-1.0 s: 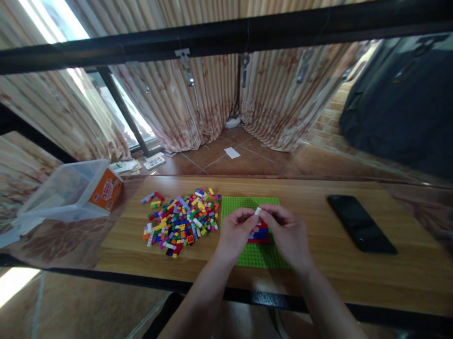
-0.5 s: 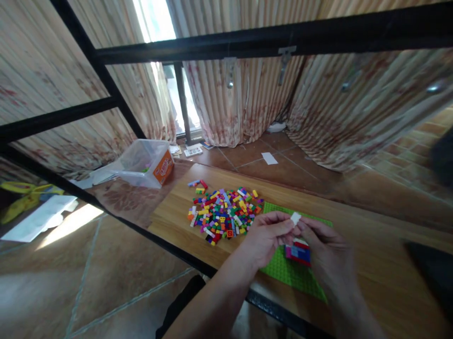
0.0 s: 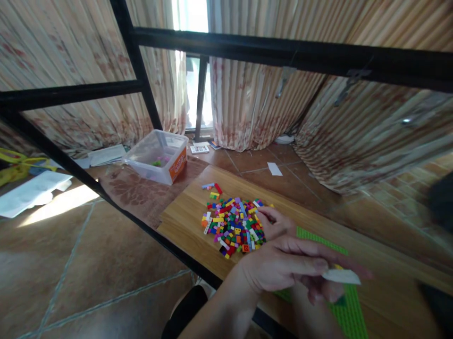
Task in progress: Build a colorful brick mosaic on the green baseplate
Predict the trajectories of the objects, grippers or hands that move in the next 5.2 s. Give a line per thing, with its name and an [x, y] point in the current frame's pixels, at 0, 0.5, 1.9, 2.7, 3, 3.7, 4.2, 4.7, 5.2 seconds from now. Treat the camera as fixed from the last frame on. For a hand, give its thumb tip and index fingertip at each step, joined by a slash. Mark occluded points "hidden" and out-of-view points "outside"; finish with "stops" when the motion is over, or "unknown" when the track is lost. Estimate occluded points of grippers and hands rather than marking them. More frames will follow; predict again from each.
white brick: [341, 276] [342, 264] hidden hidden hidden hidden hidden hidden hidden
small orange brick: hidden hidden hidden hidden hidden hidden hidden [269, 236] [299, 253]
left hand: [329, 267]/[361, 281] [342, 265]/[363, 256] [276, 214]/[272, 224] [272, 219]/[277, 233] [266, 214]/[270, 224] [249, 215]/[246, 215] [249, 210]/[248, 214] [282, 226]/[282, 226] [307, 254]/[309, 260]
right hand: [266, 230]/[266, 215] [277, 205]/[278, 206] [277, 223]/[271, 221] [280, 219]/[269, 218] [281, 218]/[270, 215] [272, 223]/[264, 219] [343, 238]/[332, 231] [383, 264]/[368, 258] [389, 276]/[372, 267]

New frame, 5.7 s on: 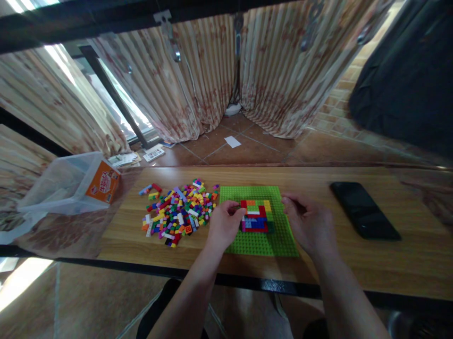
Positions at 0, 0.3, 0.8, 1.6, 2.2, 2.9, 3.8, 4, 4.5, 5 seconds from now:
lime green brick: hidden hidden hidden hidden hidden hidden hidden [203, 189] [191, 183] [143, 184]
pink brick: hidden hidden hidden hidden hidden hidden hidden hidden [197, 187] [150, 185]
left hand: [243, 210]/[242, 208] [244, 210]/[240, 207] [245, 211]/[241, 207] [244, 209]/[243, 206] [237, 205]/[240, 203] [203, 196]/[202, 185] [203, 195]/[201, 189] [205, 193]/[205, 187] [194, 185]/[197, 188] [145, 185]/[147, 187]
right hand: [286, 200]/[279, 199] [272, 206]/[271, 203] [268, 207]/[266, 204] [258, 207]/[266, 201] [259, 208]/[270, 203] [259, 208]/[269, 204] [259, 208]/[268, 203] [259, 207]/[268, 203] [268, 201]/[271, 197] [194, 182]/[203, 175]

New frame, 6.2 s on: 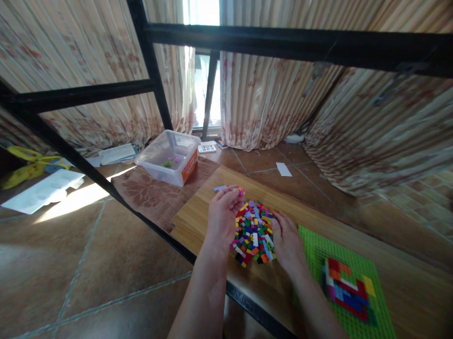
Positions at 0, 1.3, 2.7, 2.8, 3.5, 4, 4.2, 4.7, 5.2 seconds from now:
lime green brick: hidden hidden [234, 194] [239, 198] [295, 223] [338, 278] [341, 284] [342, 287] [352, 289]
left hand: [241, 192]/[238, 190] [289, 207]/[283, 221] [234, 183]/[237, 195] [241, 185]/[239, 195] [296, 225]/[295, 221] [344, 281]/[333, 276] [344, 277]/[333, 287] [348, 279]/[338, 286] [356, 277]/[343, 290]
right hand: [274, 220]/[270, 214] [291, 210]/[278, 209] [257, 216]/[256, 222] [253, 216]/[254, 221] [338, 258]/[332, 250] outside/[446, 297] outside/[442, 300] [429, 299]/[410, 286] [357, 297]/[352, 284]

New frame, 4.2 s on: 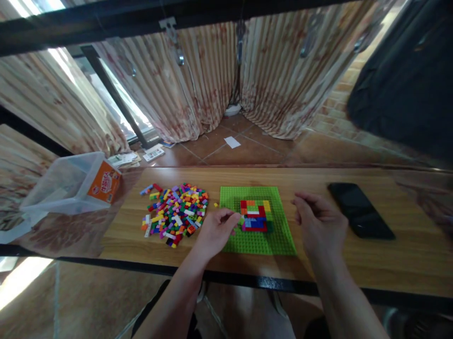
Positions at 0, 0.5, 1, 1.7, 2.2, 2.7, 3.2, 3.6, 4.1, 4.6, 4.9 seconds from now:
lime green brick: [241, 221] [245, 222] [248, 220] [252, 221] stops
left hand: [240, 215]/[238, 226] [245, 214]/[244, 223] [247, 210]/[245, 224] [248, 222]/[249, 227] [249, 220]/[251, 226] [247, 219]/[250, 226] [247, 219]/[249, 225] [247, 220]/[249, 225] [246, 223]/[250, 226] stops
right hand: [295, 198]/[293, 196] [286, 199]/[282, 196] [251, 224]/[248, 216] [257, 224]/[254, 218] [258, 222]/[254, 220] [261, 215]/[261, 216] [259, 216]/[260, 216] stops

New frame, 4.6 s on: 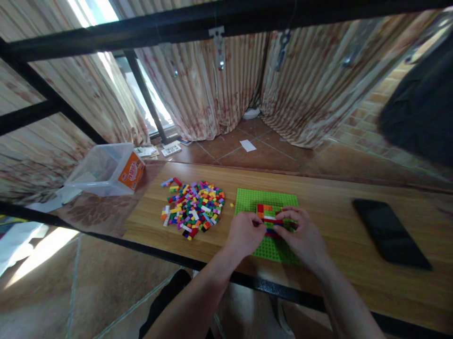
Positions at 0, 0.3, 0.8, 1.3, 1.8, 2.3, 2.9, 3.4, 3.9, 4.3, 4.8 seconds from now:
square orange brick: [206, 225] [206, 225] [207, 225] [207, 225] [217, 214] [261, 226] [278, 230] [282, 231] [282, 231] [279, 229] hidden
left hand: [261, 227]/[267, 230] [262, 228]/[267, 230] [227, 224]/[228, 226] [205, 230]/[207, 225] [218, 217]/[221, 220] [262, 227]/[261, 224] [267, 222]/[267, 216] [262, 226]/[262, 217] [263, 226]/[263, 218] [263, 226]/[263, 217] [273, 225]/[258, 206]
right hand: [275, 224]/[275, 220] [275, 225]/[276, 221] [279, 218]/[279, 217] [283, 211]/[283, 213] [287, 209]/[285, 211] [289, 214]/[286, 212] [279, 233]/[274, 227] [280, 234]/[276, 226] [285, 233]/[283, 230] [281, 231]/[279, 230] [279, 230]/[277, 227]

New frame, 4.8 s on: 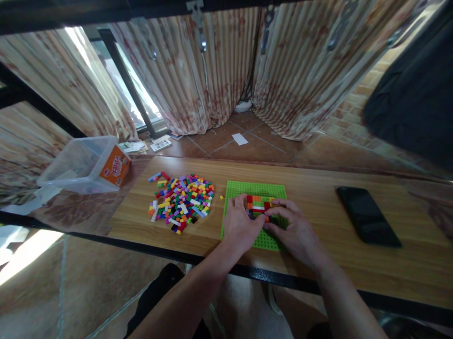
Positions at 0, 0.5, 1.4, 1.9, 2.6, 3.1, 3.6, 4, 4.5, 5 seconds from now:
light purple brick: hidden hidden hidden hidden hidden [181, 177] [237, 189] [265, 204] [266, 204] [239, 196]
light purple brick: hidden hidden hidden hidden hidden hidden [240, 192] [269, 205] [274, 205] [283, 219]
left hand: [261, 216]/[247, 198] [261, 216]/[247, 197] [270, 223]/[249, 198] [272, 223]/[249, 197] [179, 179]/[179, 172] [177, 180]/[182, 179] [241, 192]/[241, 185] [269, 210]/[266, 200] [270, 211]/[270, 206] [242, 197]/[244, 193]
right hand: [266, 221]/[265, 218] [267, 216]/[267, 213] [273, 212]/[272, 210] [270, 212]/[270, 211] [273, 208]/[275, 208] [273, 209]/[274, 208] [271, 200]/[267, 197] [268, 209]/[266, 205] [273, 209]/[269, 204] [281, 221]/[280, 221]

